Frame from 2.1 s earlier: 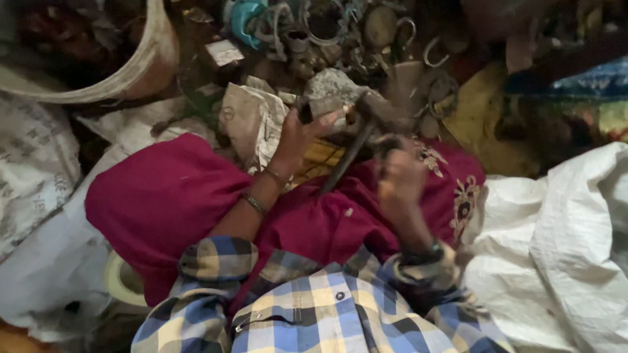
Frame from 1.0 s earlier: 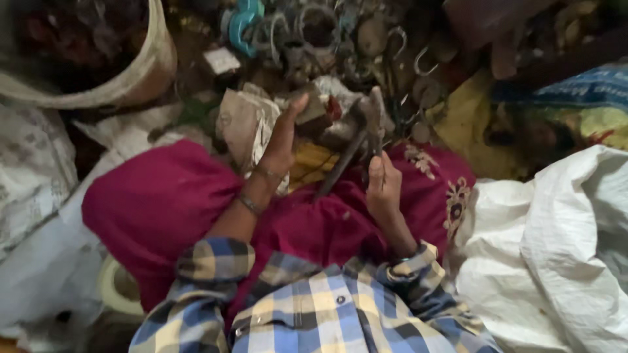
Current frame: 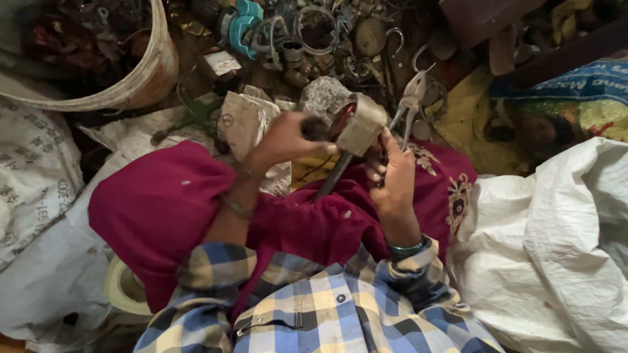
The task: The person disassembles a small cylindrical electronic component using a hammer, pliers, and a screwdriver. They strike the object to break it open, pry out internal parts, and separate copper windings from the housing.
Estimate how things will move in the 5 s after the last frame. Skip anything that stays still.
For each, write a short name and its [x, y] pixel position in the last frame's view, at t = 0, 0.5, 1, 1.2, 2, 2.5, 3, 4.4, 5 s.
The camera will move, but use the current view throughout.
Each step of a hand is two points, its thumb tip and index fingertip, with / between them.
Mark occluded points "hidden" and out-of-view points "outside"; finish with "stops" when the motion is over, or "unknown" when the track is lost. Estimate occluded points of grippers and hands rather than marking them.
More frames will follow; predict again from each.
metal motor stator with copper windings: [357, 126] [342, 144] [321, 120] [322, 127] [322, 123] [310, 112] [305, 112] [315, 140] [338, 130]
metal pliers: [408, 110] [372, 123] [521, 260] [358, 130] [517, 205] [354, 140] [311, 189] [314, 196] [314, 196]
left hand: [334, 151]/[326, 111] [351, 163]/[340, 114] [332, 140]/[311, 93] [320, 138]/[322, 97] [337, 138]/[318, 96] [329, 130]/[299, 88] [272, 106]/[284, 104] [290, 104]/[319, 109] [340, 137]/[343, 117]
right hand: [387, 132]/[384, 139] [373, 136]/[366, 147] [461, 243]/[437, 202] [366, 147]/[357, 146] [449, 185]/[425, 161] [369, 170]/[363, 181] [318, 200]/[332, 189] [327, 149]/[330, 137] [361, 127]/[360, 121]

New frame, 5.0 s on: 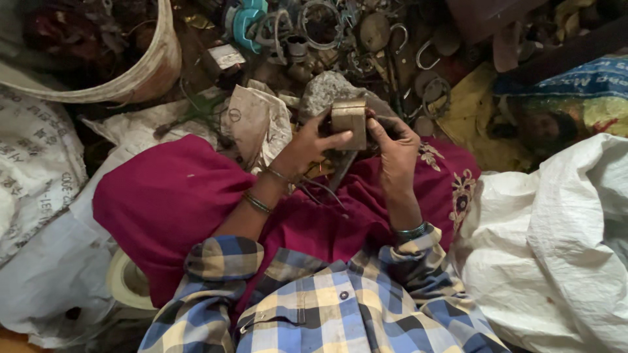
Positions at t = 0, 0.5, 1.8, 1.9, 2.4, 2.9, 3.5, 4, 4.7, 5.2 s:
metal motor stator with copper windings: [348, 124] [356, 132] [379, 160] [379, 164] [341, 121] [328, 110] [333, 119] [334, 117] [333, 127] [333, 125]
metal pliers: [319, 190] [319, 190] [319, 190] [319, 190] [319, 190] [297, 180] [366, 169] [370, 131] [359, 122] [361, 124]
left hand: [350, 131]/[353, 111] [371, 149]/[355, 109] [375, 198]/[372, 122] [374, 200]/[372, 124] [355, 147]/[327, 97] [337, 128]/[319, 84] [337, 133]/[328, 88] [342, 135]/[322, 96] [342, 134]/[320, 93] [335, 131]/[321, 95]
right hand: [372, 121]/[371, 115] [391, 124]/[372, 110] [398, 146]/[381, 132] [394, 145]/[378, 131] [365, 136]/[355, 131] [308, 192]/[311, 182] [365, 199]/[362, 170] [369, 164]/[380, 131] [364, 141]/[368, 122] [364, 143]/[368, 128]

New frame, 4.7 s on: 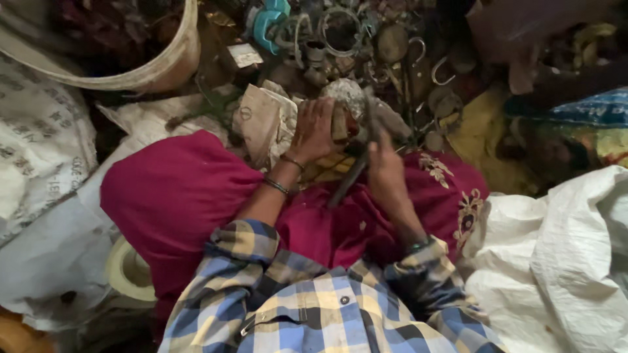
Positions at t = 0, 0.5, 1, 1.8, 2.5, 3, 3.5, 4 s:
metal motor stator with copper windings: [341, 124] [341, 122] [339, 121] [343, 113] [337, 92] [359, 119] stops
metal pliers: [373, 122] [374, 124] [365, 127] [481, 146] [388, 161] [377, 178] [384, 182] [469, 171]
left hand: [349, 132]/[331, 89] [342, 128]/[332, 91] [340, 123]/[332, 89] [345, 128]/[335, 91] [354, 114]/[326, 66] [369, 140]/[354, 94] [356, 138]/[363, 106] [372, 157]/[362, 96]
right hand: [373, 141]/[379, 122] [372, 143]/[377, 128] [368, 142]/[372, 133] [411, 145]/[406, 133] [390, 189]/[377, 173] [390, 206]/[373, 181] [404, 202]/[380, 190] [462, 195]/[462, 164]

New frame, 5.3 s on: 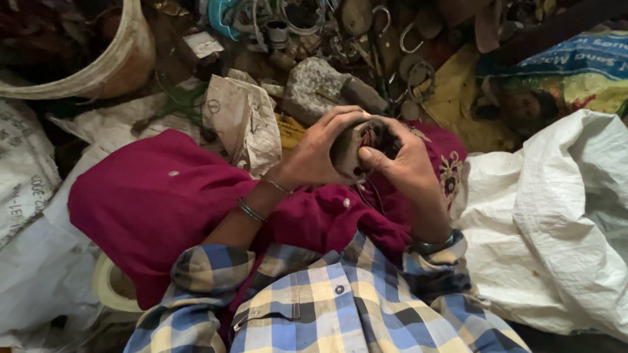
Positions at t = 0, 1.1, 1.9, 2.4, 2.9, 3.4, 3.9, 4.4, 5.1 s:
metal motor stator with copper windings: [359, 149] [359, 134] [383, 157] [395, 160] [394, 162] [391, 151] [392, 158] stops
copper wire coil: hidden hidden [375, 159] [389, 169] [388, 161] [391, 156] [389, 165] [388, 148] [382, 152]
left hand: [362, 178]/[366, 114] [356, 160]/[347, 79] [385, 175]/[373, 114] [391, 184]/[380, 128] [389, 164]/[380, 126] [387, 173]/[378, 117] [389, 179]/[379, 125] [381, 159]/[379, 123] [381, 168]/[381, 125]
right hand: [362, 153]/[366, 120] [370, 141]/[361, 128] [428, 141]/[385, 128] [433, 146]/[399, 131] [426, 148]/[403, 131] [391, 152]/[406, 129] [414, 150]/[424, 129] [371, 155]/[412, 133] [395, 150]/[409, 133]

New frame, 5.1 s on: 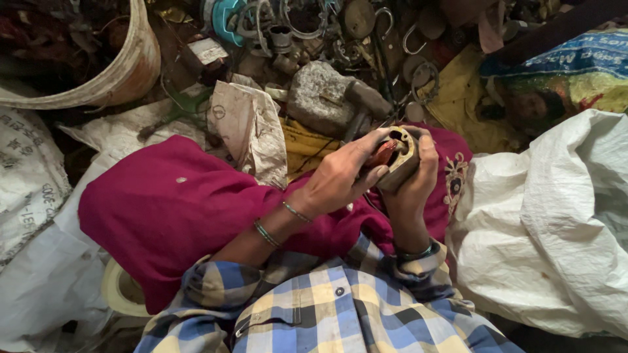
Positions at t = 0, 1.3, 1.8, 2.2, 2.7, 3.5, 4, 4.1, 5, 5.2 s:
metal motor stator with copper windings: [394, 157] [364, 141] [366, 151] [369, 156] [360, 147] [359, 145] [360, 146] [361, 147] [361, 150] [364, 152]
copper wire coil: [384, 153] [371, 138] [384, 152] [391, 155] [382, 147] [383, 138] [384, 140] [384, 138] [386, 144] [389, 140]
left hand: [383, 169]/[382, 126] [376, 178]/[361, 112] [377, 188]/[370, 110] [380, 191]/[372, 114] [372, 174]/[357, 106] [371, 173]/[354, 104] [372, 172]/[354, 103] [375, 172]/[354, 104] [374, 178]/[355, 108] [377, 179]/[360, 109]
right hand: [397, 151]/[412, 134] [404, 128]/[383, 118] [382, 177]/[381, 114] [388, 172]/[389, 123] [386, 168]/[374, 114] [396, 150]/[374, 125] [379, 153]/[373, 126] [385, 150]/[375, 128] [392, 145]/[376, 124] [402, 142]/[379, 124]

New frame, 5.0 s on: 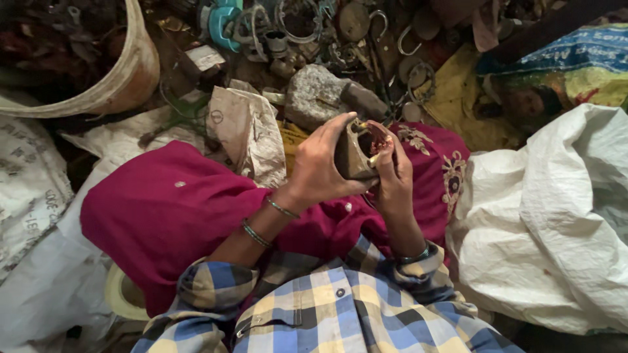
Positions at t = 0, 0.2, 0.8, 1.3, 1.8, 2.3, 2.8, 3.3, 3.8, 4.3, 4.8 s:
metal motor stator with copper windings: [357, 150] [360, 152] [356, 160] [362, 165] [361, 172] [359, 168] [358, 165] [357, 163] [353, 162] [343, 131] [327, 100]
copper wire coil: [381, 143] [384, 140] [381, 144] [380, 148] [374, 158] [371, 155] [369, 151] [367, 147] [367, 142] [344, 122] [377, 129]
left hand: [370, 177]/[350, 109] [374, 178]/[354, 110] [349, 162]/[366, 127] [350, 163]/[364, 126] [352, 171]/[367, 141] [355, 176]/[362, 134] [349, 181]/[359, 136] [357, 176]/[357, 129] [363, 175]/[356, 124] [336, 164]/[362, 95] [307, 103]/[323, 79]
right hand: [387, 144]/[371, 124] [396, 141]/[374, 125] [373, 147]/[378, 134] [377, 153]/[385, 145] [365, 170]/[381, 157] [336, 192]/[373, 151] [339, 184]/[371, 151] [360, 158]/[366, 139] [356, 151]/[364, 136] [354, 128]/[357, 107] [365, 130]/[371, 118]

